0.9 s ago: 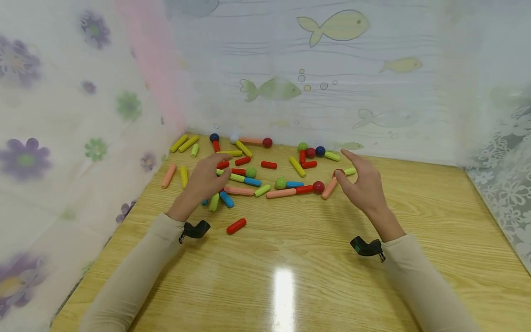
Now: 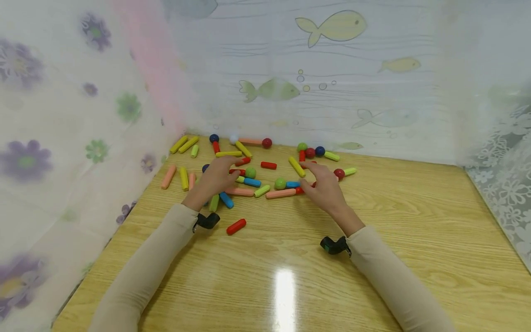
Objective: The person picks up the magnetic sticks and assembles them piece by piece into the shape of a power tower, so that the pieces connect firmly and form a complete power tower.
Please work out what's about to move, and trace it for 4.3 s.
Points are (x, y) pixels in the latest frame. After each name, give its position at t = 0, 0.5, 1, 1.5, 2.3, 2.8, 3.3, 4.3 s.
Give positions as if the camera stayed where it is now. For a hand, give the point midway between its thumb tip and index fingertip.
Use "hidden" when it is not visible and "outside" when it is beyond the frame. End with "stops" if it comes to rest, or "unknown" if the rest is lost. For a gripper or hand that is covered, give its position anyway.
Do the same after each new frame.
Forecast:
green magnetic ball: (280, 184) (280, 184) (280, 184) (279, 184) (286, 186) (291, 204) stops
short light green magnetic stick: (262, 190) (262, 190) (262, 190) (262, 190) (262, 190) (264, 189) (263, 187) (277, 215)
left hand: (240, 167) (247, 173) (246, 183) (248, 184) (252, 185) (261, 189) (264, 187) (276, 212)
right hand: (298, 172) (284, 177) (275, 183) (275, 180) (283, 186) (288, 203) stops

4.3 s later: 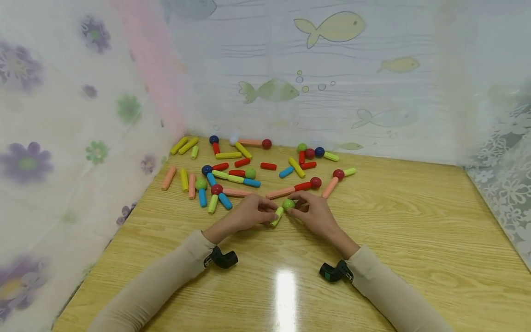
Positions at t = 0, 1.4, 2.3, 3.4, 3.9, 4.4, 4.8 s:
left hand: (276, 212) (276, 211) (242, 177) (247, 192) (253, 172) (253, 176) (257, 176)

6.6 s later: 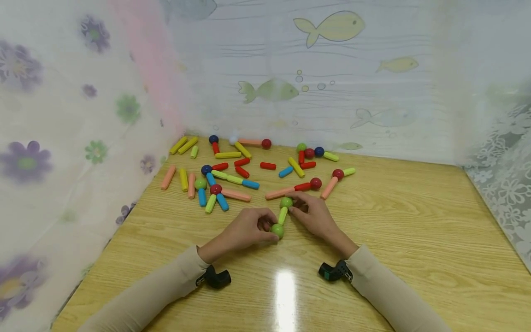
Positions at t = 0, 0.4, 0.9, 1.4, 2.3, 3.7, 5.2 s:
short blue magnetic stick: (285, 172) (285, 172) (285, 172) (285, 172) (286, 171) (295, 190) (292, 212)
left hand: (276, 231) (275, 218) (278, 209) (281, 201) stops
right hand: (285, 201) (285, 201) (285, 200) (285, 203) (286, 167) (293, 191) (293, 211)

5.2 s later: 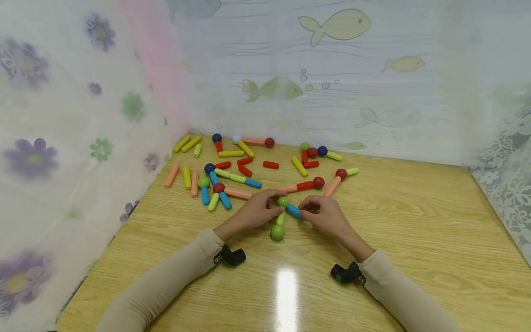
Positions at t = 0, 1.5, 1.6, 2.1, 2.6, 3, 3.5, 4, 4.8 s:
dark red magnetic ball: (319, 183) (318, 183) (318, 183) (318, 179) (320, 175) (316, 185) (312, 194) (312, 209) (309, 215)
short red magnetic stick: (305, 185) (305, 185) (305, 186) (299, 201) stops
right hand: (296, 211) (312, 173) (310, 178) (308, 178) (313, 174) (310, 183) (307, 192) (307, 208) (305, 215)

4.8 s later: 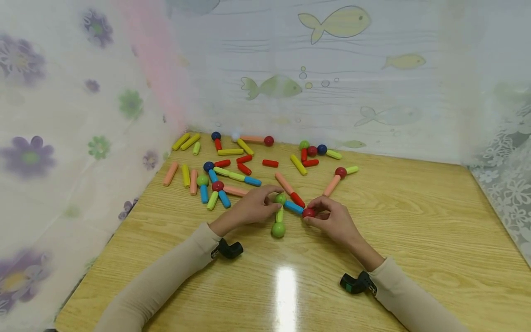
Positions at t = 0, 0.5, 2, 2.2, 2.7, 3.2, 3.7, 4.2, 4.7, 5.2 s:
short red magnetic stick: hidden hidden (259, 188) (260, 193) (272, 192) (284, 206) (288, 212) (293, 220) stops
left hand: (281, 198) (275, 200) (256, 189) (255, 194) (267, 197) (279, 209) (283, 216) (288, 224) stops
right hand: (304, 213) (302, 214) (307, 196) (309, 196) (311, 198) (313, 200) (313, 203) (310, 209) (305, 216) (304, 217)

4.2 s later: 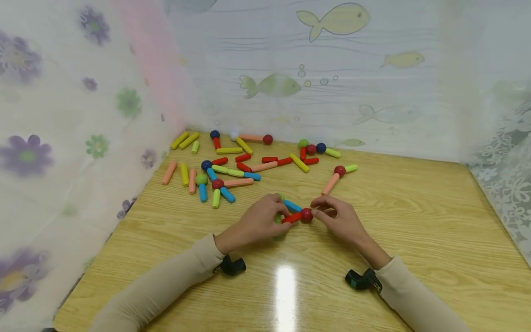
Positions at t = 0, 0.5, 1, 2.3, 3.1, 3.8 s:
short red magnetic stick: (311, 161) (311, 161) (311, 161) (311, 161) (310, 166) (284, 177)
left hand: (287, 223) (286, 225) (286, 222) (268, 230) stops
right hand: (309, 208) (304, 215) (303, 216) (315, 190) (305, 167) (282, 176)

